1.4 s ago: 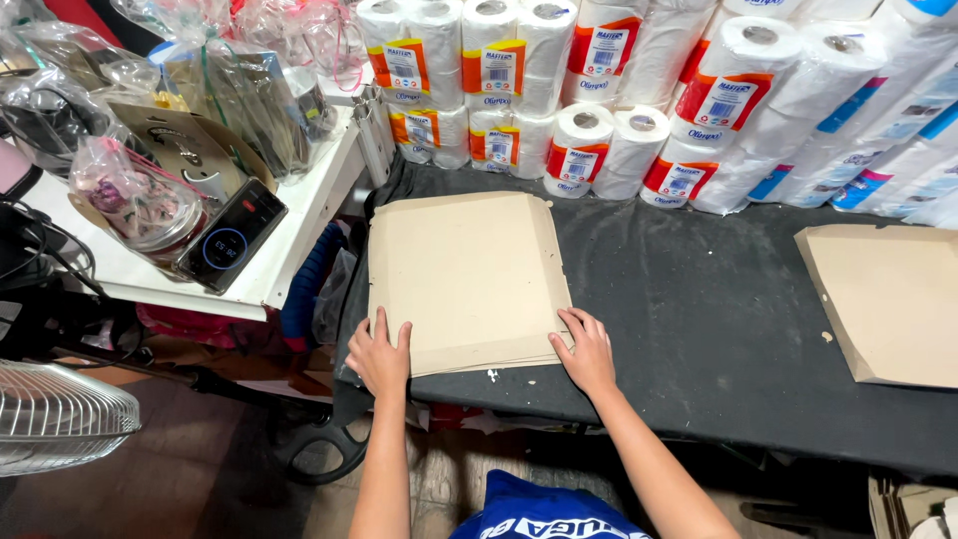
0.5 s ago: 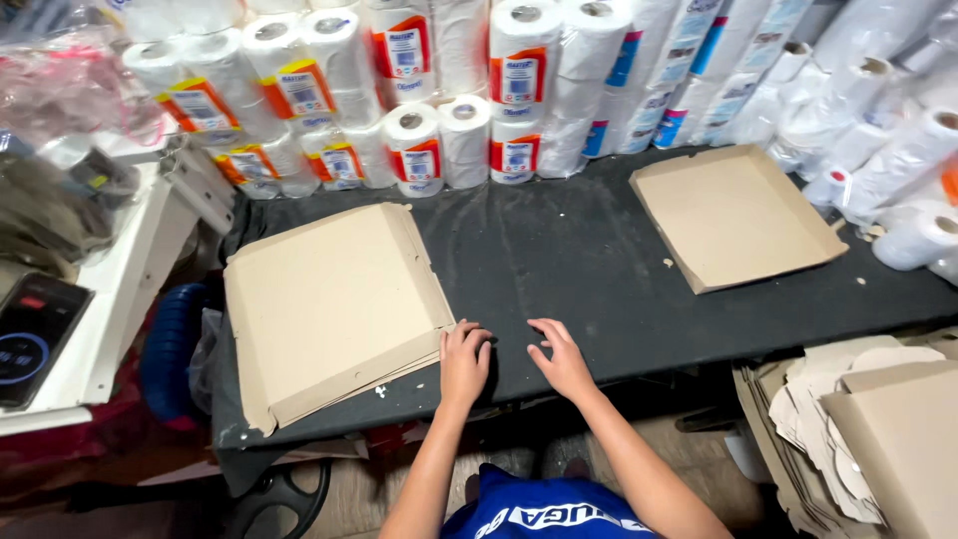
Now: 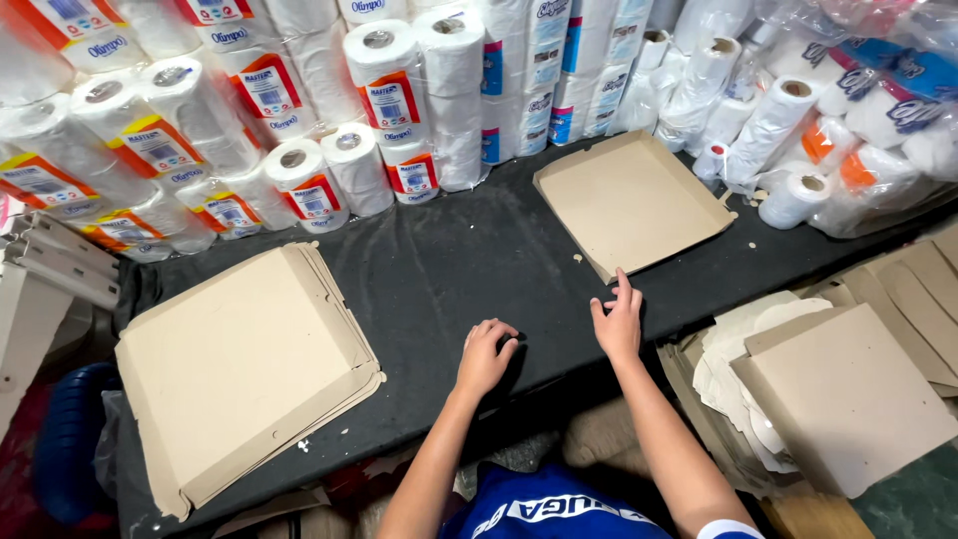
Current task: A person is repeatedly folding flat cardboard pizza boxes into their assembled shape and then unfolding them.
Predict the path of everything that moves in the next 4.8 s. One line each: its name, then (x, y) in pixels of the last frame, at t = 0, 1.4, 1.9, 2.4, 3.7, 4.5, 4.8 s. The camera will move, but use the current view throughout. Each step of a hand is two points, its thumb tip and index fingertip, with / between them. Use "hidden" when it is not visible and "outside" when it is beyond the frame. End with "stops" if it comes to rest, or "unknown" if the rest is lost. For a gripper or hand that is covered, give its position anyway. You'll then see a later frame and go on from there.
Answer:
brown cardboard pizza box tray: (633, 205) (433, 283) (402, 317) (435, 303) (440, 288) (455, 282) (463, 272)
left hand: (514, 340)/(515, 337) (479, 360)/(482, 348) (484, 357)/(480, 361) (464, 379)/(461, 364) (479, 369)/(483, 374) (455, 363)/(451, 352) (421, 367)/(413, 364)
right hand: (595, 303)/(617, 272) (490, 366)/(501, 365) (493, 356)/(490, 332) (539, 316)/(529, 306) (506, 332)/(515, 307) (545, 320)/(543, 307) (561, 303)/(560, 296)

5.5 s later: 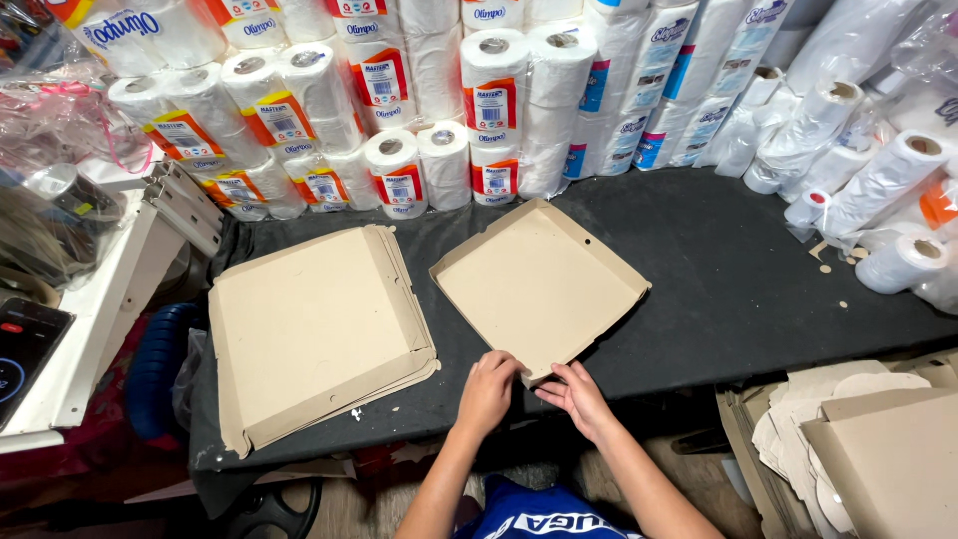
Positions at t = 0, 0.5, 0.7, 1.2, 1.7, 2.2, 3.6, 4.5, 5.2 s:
brown cardboard pizza box tray: (539, 290) (539, 289) (537, 289) (546, 301) (534, 303) (508, 289) (541, 308) (515, 321) (389, 330)
left hand: (517, 373)/(523, 373) (520, 373)/(535, 371) (522, 374)/(536, 370) (506, 372)/(507, 356) (479, 356)/(467, 350) (515, 367)/(499, 371) (481, 376)/(487, 352) (400, 392)/(416, 367) (325, 430)/(325, 426)
right hand: (549, 364)/(552, 355) (542, 371)/(560, 355) (543, 373)/(560, 358) (593, 375)/(594, 354) (613, 373)/(608, 355) (554, 373)/(535, 362) (599, 360)/(594, 342) (583, 324)/(577, 310) (495, 351)/(489, 326)

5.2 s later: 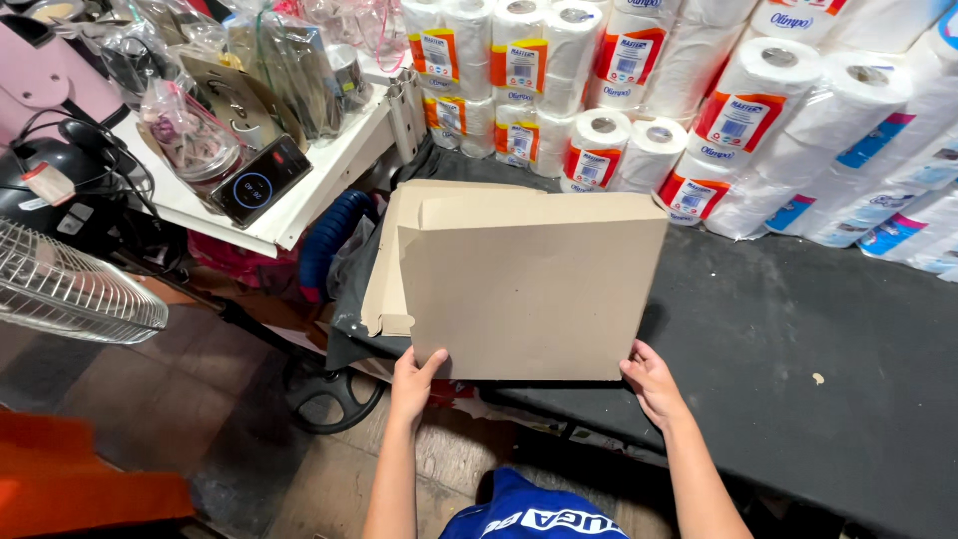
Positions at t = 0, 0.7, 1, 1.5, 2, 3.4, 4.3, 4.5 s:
brown cardboard pizza box tray: (528, 293) (470, 248) (471, 253) (469, 259) (471, 258) (475, 268) stops
left hand: (447, 351)/(448, 347) (402, 295)/(391, 289) (404, 283)/(390, 281) (406, 287)/(382, 283) (407, 277)/(385, 272) (395, 283)/(389, 275) (604, 349)/(607, 343) (620, 348)/(632, 349)
right hand: (617, 360)/(621, 334) (567, 300)/(573, 288) (555, 288)/(573, 277) (549, 298)/(571, 294) (541, 308)/(556, 294) (571, 369)/(575, 349) (675, 389)/(668, 379) (681, 389)/(677, 374)

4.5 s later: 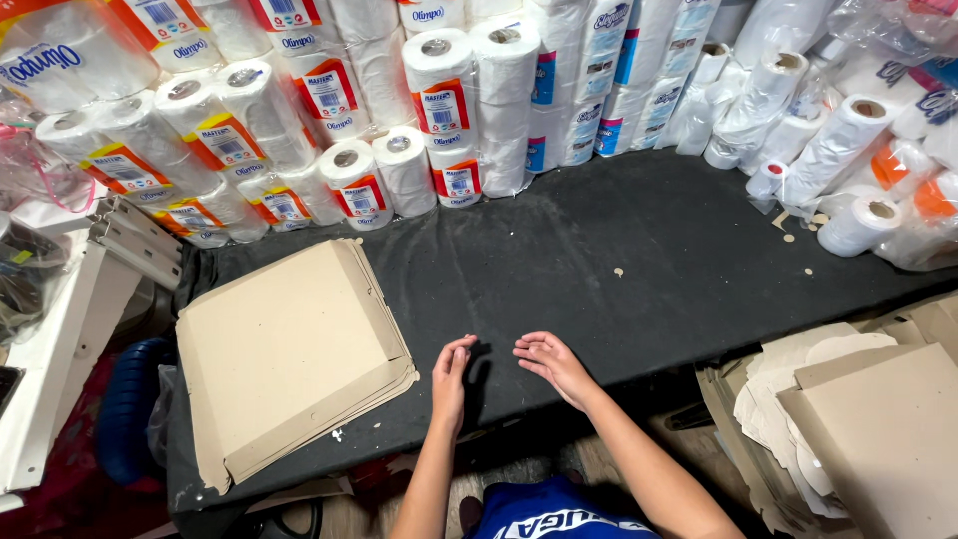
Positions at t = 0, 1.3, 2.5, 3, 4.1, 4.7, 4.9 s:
brown cardboard pizza box tray: (293, 359) (293, 359) (293, 359) (293, 359) (293, 351) (293, 342) (290, 338)
left hand: (462, 348)/(474, 342) (493, 357)/(478, 321) (497, 382)/(480, 357) (440, 387)/(423, 369) (264, 441)/(231, 440) (242, 427)/(237, 427) (238, 431)/(233, 419)
right hand: (528, 349)/(521, 338) (525, 343)/(519, 327) (501, 367)/(499, 349) (481, 373)/(478, 356) (397, 368)/(406, 349) (391, 341)/(402, 334) (385, 346)/(389, 333)

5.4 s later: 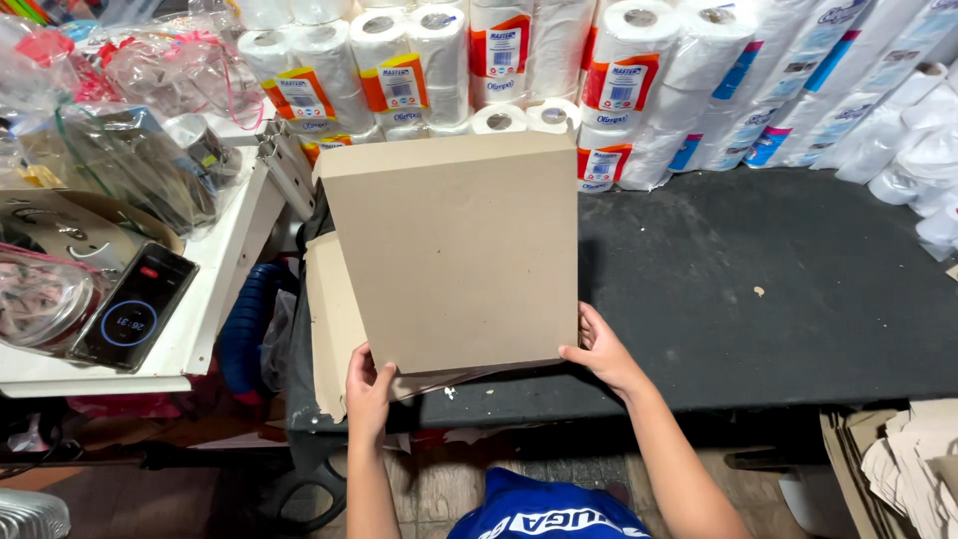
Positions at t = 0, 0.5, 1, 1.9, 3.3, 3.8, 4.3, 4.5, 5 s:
brown cardboard pizza box tray: (457, 258) (589, 273) (667, 309) (649, 293) (650, 290) (645, 287) (682, 290) (681, 286) (672, 285)
left hand: (391, 364)/(384, 345) (482, 334)/(475, 307) (549, 323)/(533, 286) (639, 380)/(643, 369) (641, 373)/(649, 363) (579, 388)/(585, 383) (668, 405)/(683, 397) (667, 403)/(694, 392) (677, 385)/(677, 385)
right hand: (558, 348)/(563, 302) (652, 334)/(673, 298) (741, 340)/(798, 287) (729, 363)/(736, 354) (730, 343)/(741, 325) (739, 332)/(744, 322) (721, 367)/(719, 347) (708, 398)/(691, 366) (688, 391)/(686, 366)

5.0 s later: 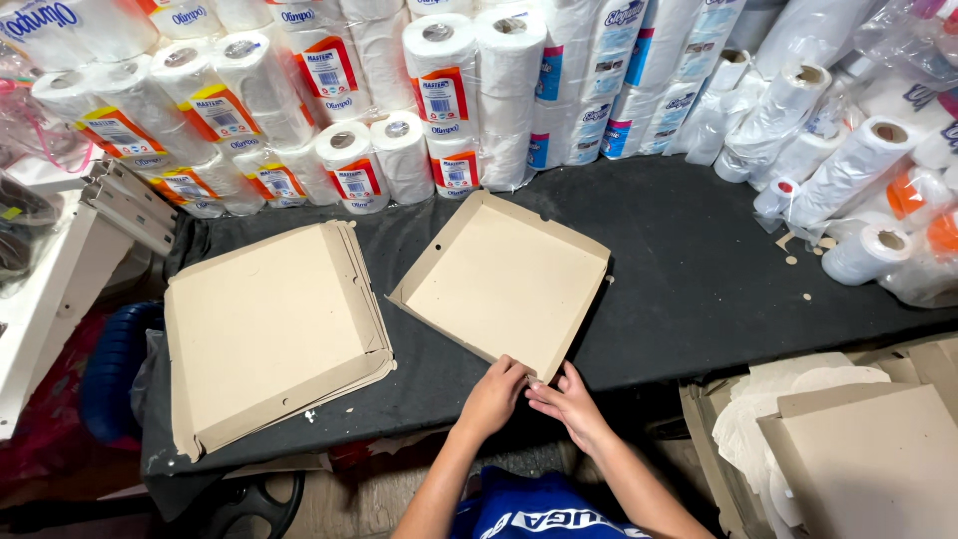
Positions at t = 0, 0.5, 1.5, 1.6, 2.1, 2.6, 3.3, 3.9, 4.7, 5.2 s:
brown cardboard pizza box tray: (501, 286) (502, 284) (505, 299) (503, 302) (482, 310) (485, 299) (484, 294) (482, 294) (488, 297) (469, 306)
left hand: (527, 380)/(530, 379) (514, 386)/(533, 373) (425, 381)/(424, 366) (425, 387)/(430, 380) (488, 407)/(488, 408) (512, 405)/(505, 400) (505, 398)/(526, 383) (511, 382)/(508, 382) (418, 379)/(417, 364) (439, 404)/(435, 402)
right hand: (534, 385)/(541, 359) (532, 372)/(544, 356) (607, 347)/(597, 322) (605, 340)/(598, 321) (545, 347)/(553, 328) (517, 396)/(519, 370) (513, 387)/(526, 359) (513, 378)/(542, 358) (569, 358)/(570, 341) (573, 326)/(569, 320)

